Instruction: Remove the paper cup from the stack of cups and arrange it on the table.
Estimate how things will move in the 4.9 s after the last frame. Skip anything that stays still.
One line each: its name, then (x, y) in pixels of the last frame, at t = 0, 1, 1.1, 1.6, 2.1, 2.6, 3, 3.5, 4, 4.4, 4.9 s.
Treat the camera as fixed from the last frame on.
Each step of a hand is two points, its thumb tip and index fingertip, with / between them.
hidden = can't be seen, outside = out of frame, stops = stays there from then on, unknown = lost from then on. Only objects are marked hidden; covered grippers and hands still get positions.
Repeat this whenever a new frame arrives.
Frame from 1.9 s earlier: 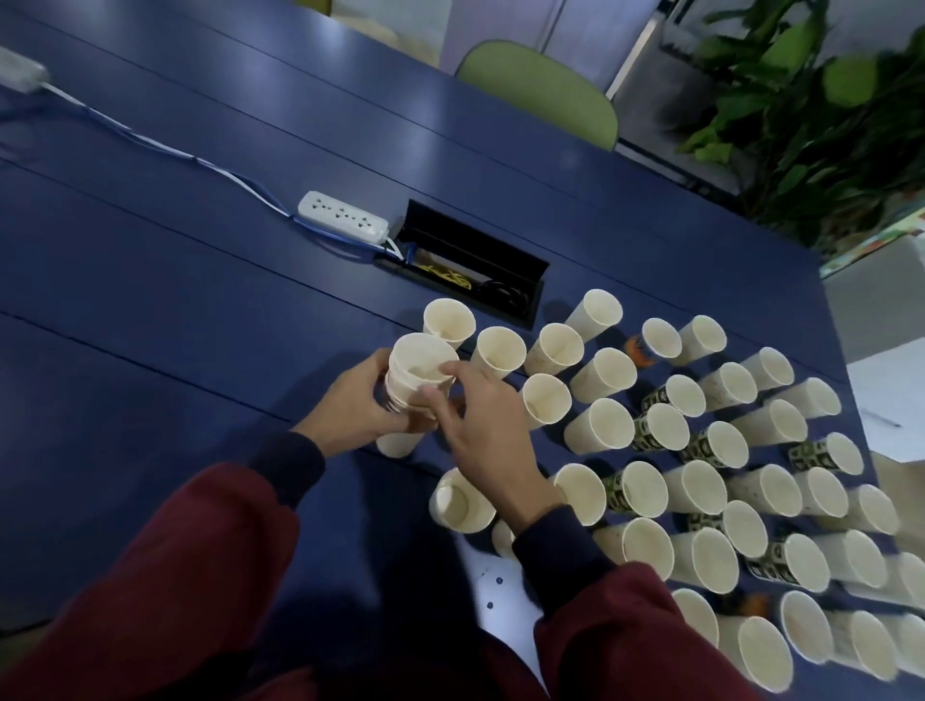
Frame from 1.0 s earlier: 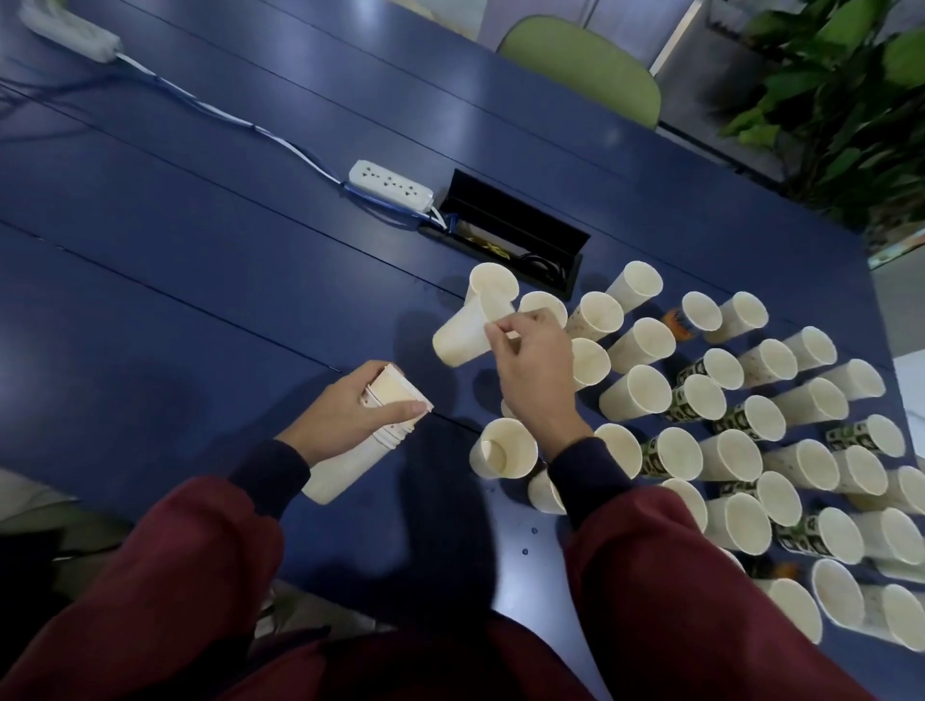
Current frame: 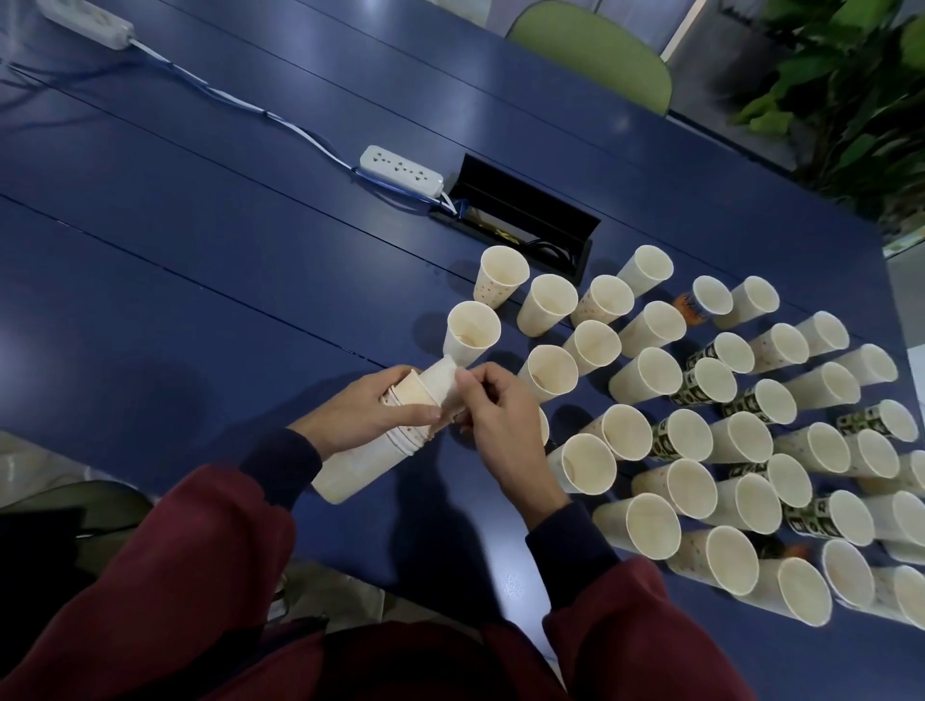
stack of paper cups: (373, 442) (582, 439) (640, 461) (896, 609) outside outside outside outside outside outside outside
white paper cup: (438, 387) (461, 386) (461, 386) hidden hidden hidden hidden hidden hidden hidden hidden
orange patterned paper cup: hidden hidden hidden outside (877, 641) (866, 646) stops
left hand: (442, 412)/(436, 392) (636, 373)/(618, 389) (694, 438)/(671, 426) outside/(867, 552) outside/(922, 572) outside outside outside outside outside outside
right hand: (461, 372)/(459, 398) (638, 396)/(631, 401) (698, 417)/(690, 434) outside (888, 665)/(882, 655) outside outside outside outside outside outside

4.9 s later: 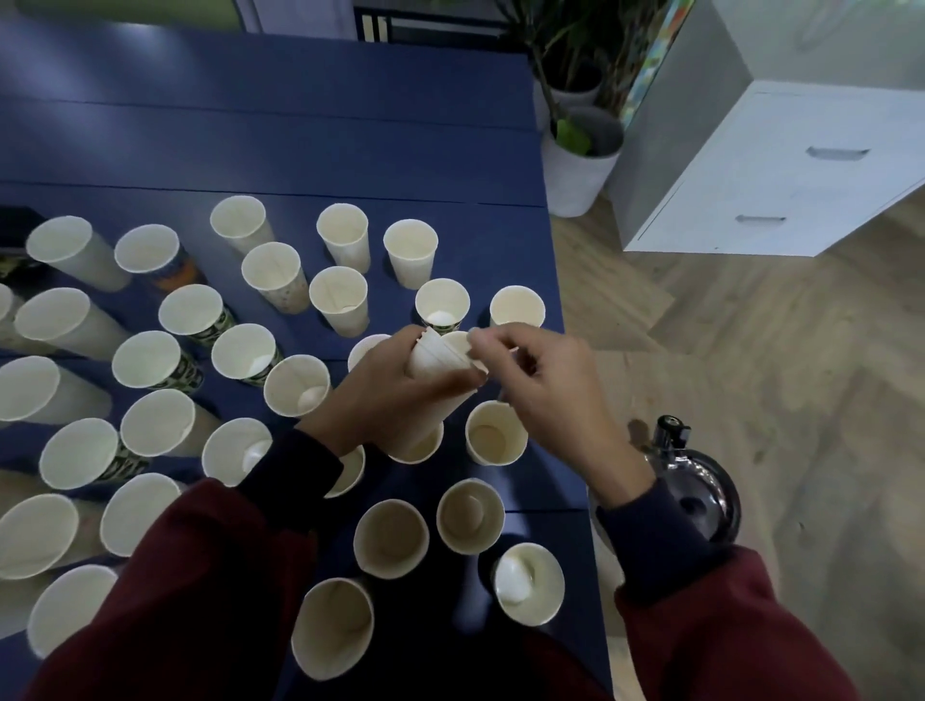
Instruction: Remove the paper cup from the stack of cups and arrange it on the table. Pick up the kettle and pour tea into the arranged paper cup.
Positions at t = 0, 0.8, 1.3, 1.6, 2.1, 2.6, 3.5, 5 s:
stack of paper cups: (425, 387) (410, 364) (401, 358) (421, 377) (380, 382) (278, 148) (293, 182) (293, 182)
white paper cup: (445, 351) (506, 211) (476, 263) stops
white paper cup: hidden hidden hidden (428, 338) (451, 261) (408, 152) (394, 195) (394, 195)
steel kettle: (691, 491) (691, 491) (691, 491) (691, 491) (691, 491) hidden hidden (757, 609)
left hand: (479, 373)/(454, 353) (450, 328)/(436, 335) (435, 339)/(422, 323) (475, 355)/(462, 344) (436, 388)/(404, 377) (273, 148)/(235, 104) (309, 205)/(300, 188) (715, 573)/(688, 542)
right hand: (476, 333)/(471, 358) (538, 172)/(536, 199) (478, 243)/(478, 239) (438, 314)/(464, 359) (486, 204)/(499, 256) (402, 163)/(414, 176) (418, 226)/(427, 226) (759, 592)/(748, 570)

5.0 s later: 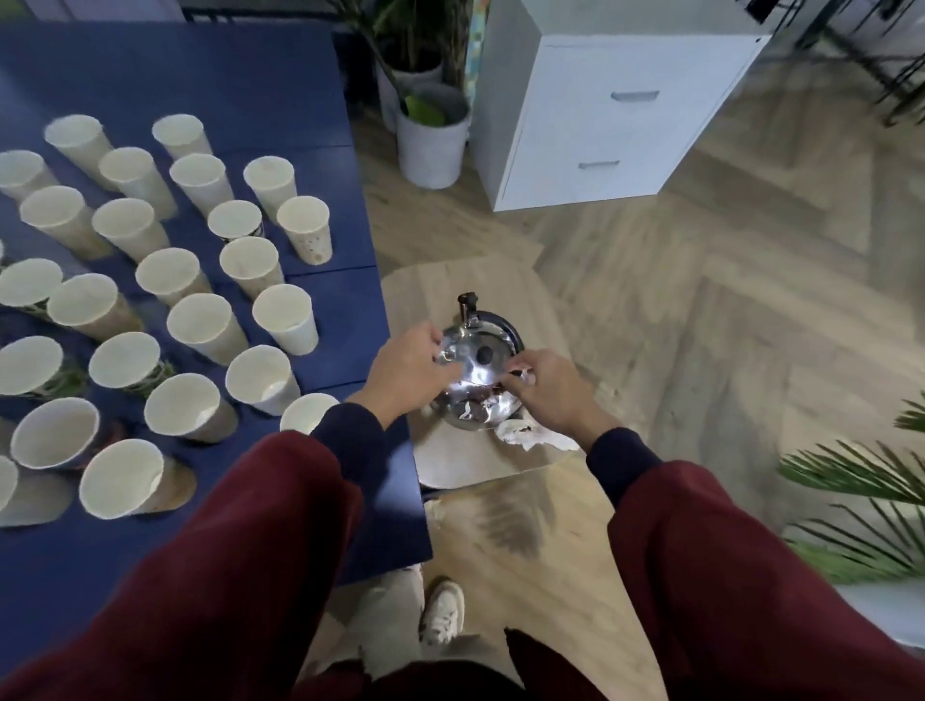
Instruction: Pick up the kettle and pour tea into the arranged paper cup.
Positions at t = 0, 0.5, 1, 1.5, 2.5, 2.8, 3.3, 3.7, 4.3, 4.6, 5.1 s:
steel kettle: (477, 370) (482, 348) (497, 337) (501, 328) (486, 297) (441, 319) (396, 346) (392, 356) (393, 374) (386, 378) (371, 379)
left hand: (461, 364)/(442, 348) (472, 319)/(462, 290) (477, 316)/(476, 288) (463, 320)/(462, 298) (346, 374)/(291, 395) (368, 419)/(272, 415) (352, 422)/(297, 409) (357, 414)/(304, 404) (351, 425)/(299, 397) (349, 426)/(293, 403) (341, 431)/(287, 419)
right hand: (504, 376)/(506, 370) (509, 353)/(521, 361) (503, 320)/(486, 334) (484, 305)/(475, 324) (473, 236)/(504, 273) (431, 250)/(468, 288) (377, 283)/(431, 310) (362, 310)/(419, 329) (355, 324)/(416, 342) (354, 324)/(415, 345) (349, 303)/(401, 339)

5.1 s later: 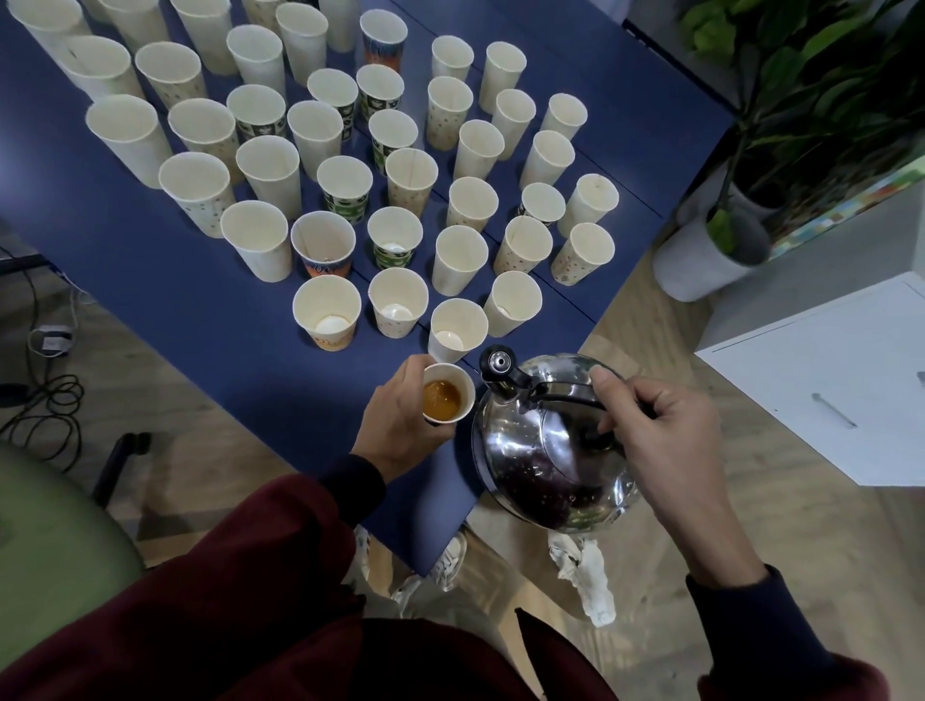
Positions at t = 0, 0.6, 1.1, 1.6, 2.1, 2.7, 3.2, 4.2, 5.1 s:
white paper cup: (457, 328) (457, 328) (470, 335) (476, 333) (476, 334) (475, 333) (480, 347) stops
steel kettle: (556, 442) (560, 396) (582, 375) (589, 367) (590, 366) (590, 357) (619, 341) (623, 336) (658, 297)
left hand: (462, 422)/(440, 374) (452, 348)/(450, 281) (480, 359)/(460, 313) (488, 353)/(465, 312) (484, 356)/(471, 309) (487, 359)/(473, 305) (523, 333)/(502, 274) (528, 318)/(508, 275) (556, 259)/(548, 236)
right hand: (596, 368)/(604, 434) (614, 315)/(607, 376) (602, 299)/(612, 356) (594, 291)/(606, 344) (595, 291)/(610, 346) (635, 278)/(636, 336) (647, 263)/(653, 314) (641, 257)/(650, 312) (712, 213)/(697, 265)

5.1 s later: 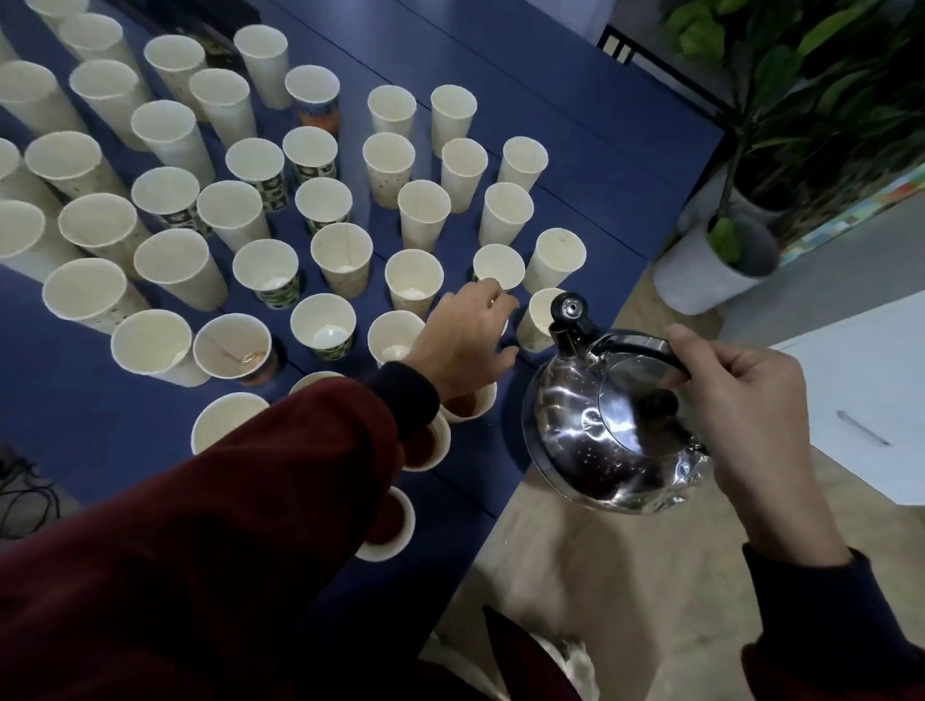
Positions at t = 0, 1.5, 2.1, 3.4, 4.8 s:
dotted paper cup: (541, 318) (562, 314) (564, 314) (557, 302) (557, 302)
steel kettle: (616, 422) (661, 365) (657, 358) (672, 276) (688, 289)
left hand: (508, 347)/(500, 318) (559, 334)/(563, 280) (562, 336)/(566, 280) (573, 259)/(551, 235) (526, 261)/(515, 238)
right hand: (675, 321)/(661, 382) (682, 281)/(692, 330) (687, 275)/(690, 325) (686, 191)/(720, 241) (759, 180)/(749, 251)

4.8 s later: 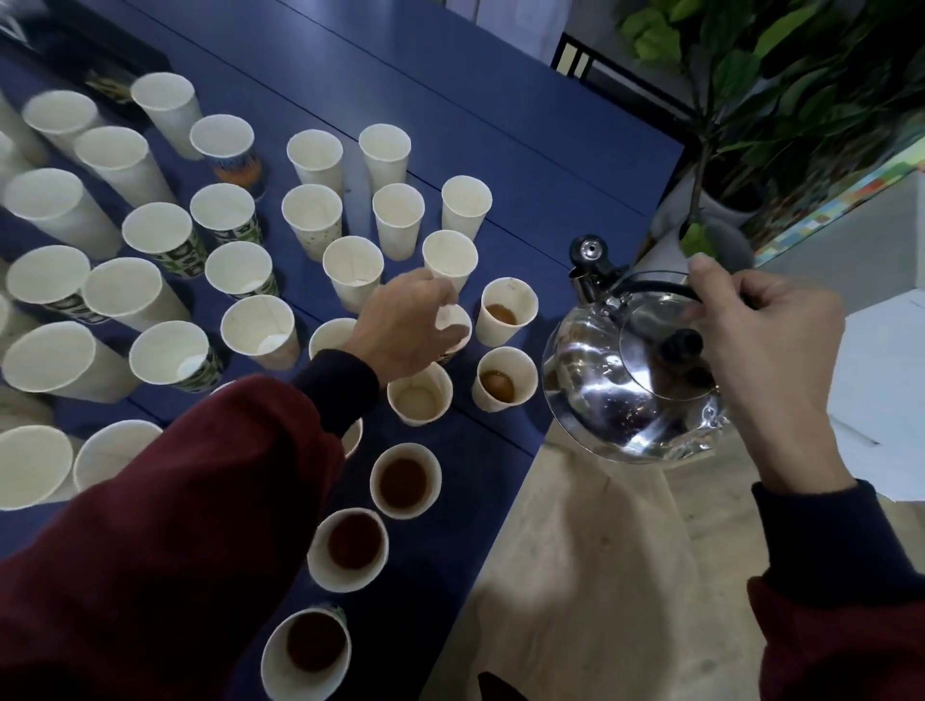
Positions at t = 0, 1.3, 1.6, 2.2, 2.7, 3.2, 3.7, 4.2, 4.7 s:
steel kettle: (636, 370) (513, 506) (520, 505) (518, 508) (492, 511) (364, 595) (296, 639) (272, 619) (255, 604)
left hand: (461, 327)/(449, 300) (428, 413)/(400, 372) (428, 410)/(399, 371) (428, 414)/(400, 369) (348, 379)/(321, 346) (319, 476)/(298, 417) (330, 460)/(323, 393) (317, 473)/(303, 419) (314, 466)/(312, 405)
right hand: (702, 249)/(701, 322) (525, 380)/(543, 458) (530, 378)/(550, 449) (528, 379)/(550, 448) (557, 358)/(525, 406) (408, 431)/(416, 512) (334, 464)/(373, 554) (330, 468)/(326, 546) (322, 459)/(316, 518)

